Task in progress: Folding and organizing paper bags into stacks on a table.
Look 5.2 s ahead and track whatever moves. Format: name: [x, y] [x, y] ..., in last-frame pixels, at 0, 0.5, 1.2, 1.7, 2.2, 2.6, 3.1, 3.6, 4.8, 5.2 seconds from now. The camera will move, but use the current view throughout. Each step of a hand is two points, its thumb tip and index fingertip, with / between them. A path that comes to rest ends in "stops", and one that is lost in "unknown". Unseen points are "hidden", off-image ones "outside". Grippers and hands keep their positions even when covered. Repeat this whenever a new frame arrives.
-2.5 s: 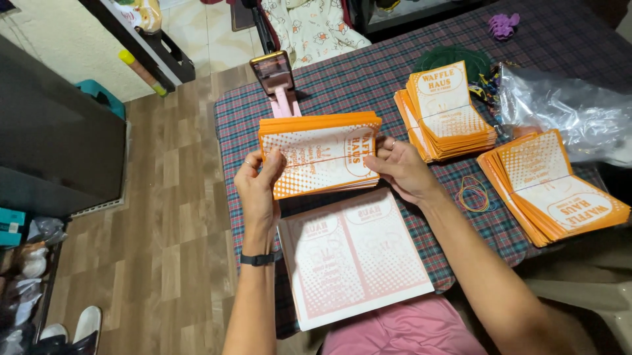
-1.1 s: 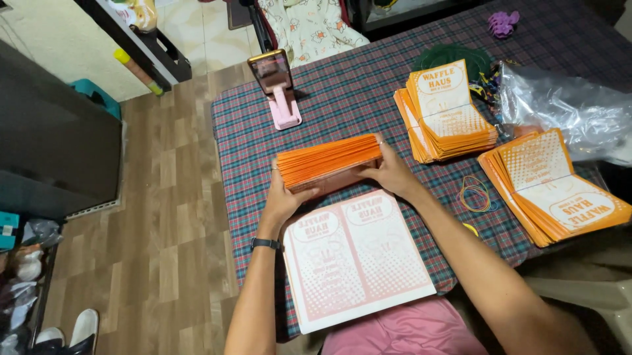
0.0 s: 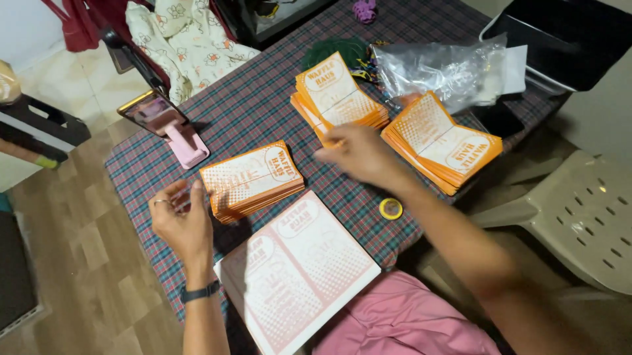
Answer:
bent banded bundle of orange paper bags: [440, 142] [434, 141] [444, 146] [461, 124] [360, 56] [349, 89] [333, 91] stops
bunch of colored rubber bands: [389, 165] [389, 165] [389, 165] [389, 165] [389, 165] [389, 165] [389, 165] [389, 165] [392, 166] [367, 165]
left hand: [196, 184]/[184, 184] [424, 179]/[414, 178] [446, 163]/[419, 171] [458, 155]/[422, 145] [359, 71]/[325, 74] [350, 104]/[313, 116] [339, 101]/[314, 118] [326, 90]/[295, 105] [409, 175]/[396, 134] [383, 169]/[378, 157]
right hand: [316, 157]/[322, 141] [445, 139]/[458, 143] [445, 150]/[459, 146] [480, 133]/[495, 118] [371, 59]/[387, 55] [357, 93]/[365, 94] [338, 89]/[358, 96] [394, 82]/[393, 90] [405, 163]/[397, 151] [472, 98]/[501, 73]

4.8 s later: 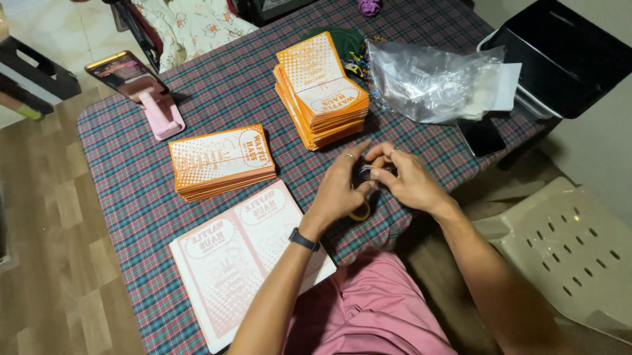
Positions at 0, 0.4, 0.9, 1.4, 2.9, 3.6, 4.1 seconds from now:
bunch of colored rubber bands: [365, 172] [342, 167] [305, 145] [198, 156] hidden [308, 280] [258, 240]
clear plastic bag: [439, 82] [439, 82] [449, 66] [344, 177] [191, 249] [194, 248] [187, 246]
small yellow tape roll: [360, 211] [360, 211] [360, 211] hidden [276, 256] [234, 246] hidden
left hand: [376, 185]/[369, 141] [353, 174]/[351, 161] [323, 148]/[319, 135] [193, 171]/[187, 137] [239, 267]/[239, 265] [294, 283]/[285, 261] [238, 283]/[233, 252]
right hand: [375, 172]/[368, 158] [455, 114]/[486, 93] [481, 12]/[498, 19] [377, 64]/[376, 60] [278, 269]/[272, 252] [318, 283]/[311, 271] [258, 247]/[252, 236]

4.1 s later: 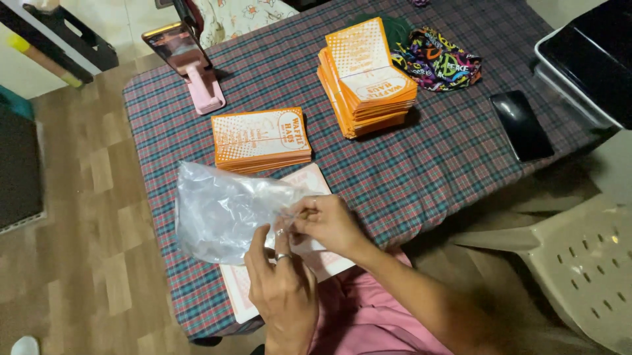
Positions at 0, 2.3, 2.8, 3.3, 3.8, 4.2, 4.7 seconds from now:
bunch of colored rubber bands: [289, 219] hidden hidden [200, 166] [219, 222] [226, 229] [254, 231]
clear plastic bag: [237, 212] hidden hidden [202, 128] [219, 199] [228, 213] [194, 216]
small yellow tape roll: hidden hidden hidden [228, 164] [249, 213] [273, 211] [288, 208]
green and peace-sign print cloth bundle: [433, 55] [389, 3] outside [401, 54] [366, 177] [383, 185] [383, 185]
right hand: [294, 224]/[289, 214] [412, 5]/outside outside unknown

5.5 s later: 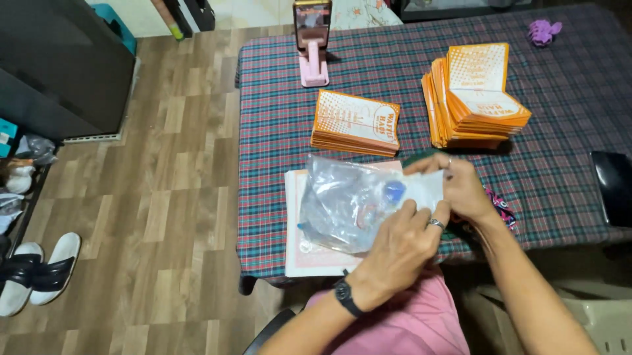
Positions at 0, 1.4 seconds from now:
left hand: [424, 224]/[443, 198] [412, 240]/[408, 196]
right hand: [416, 186]/[427, 182] [446, 198]/[436, 173]

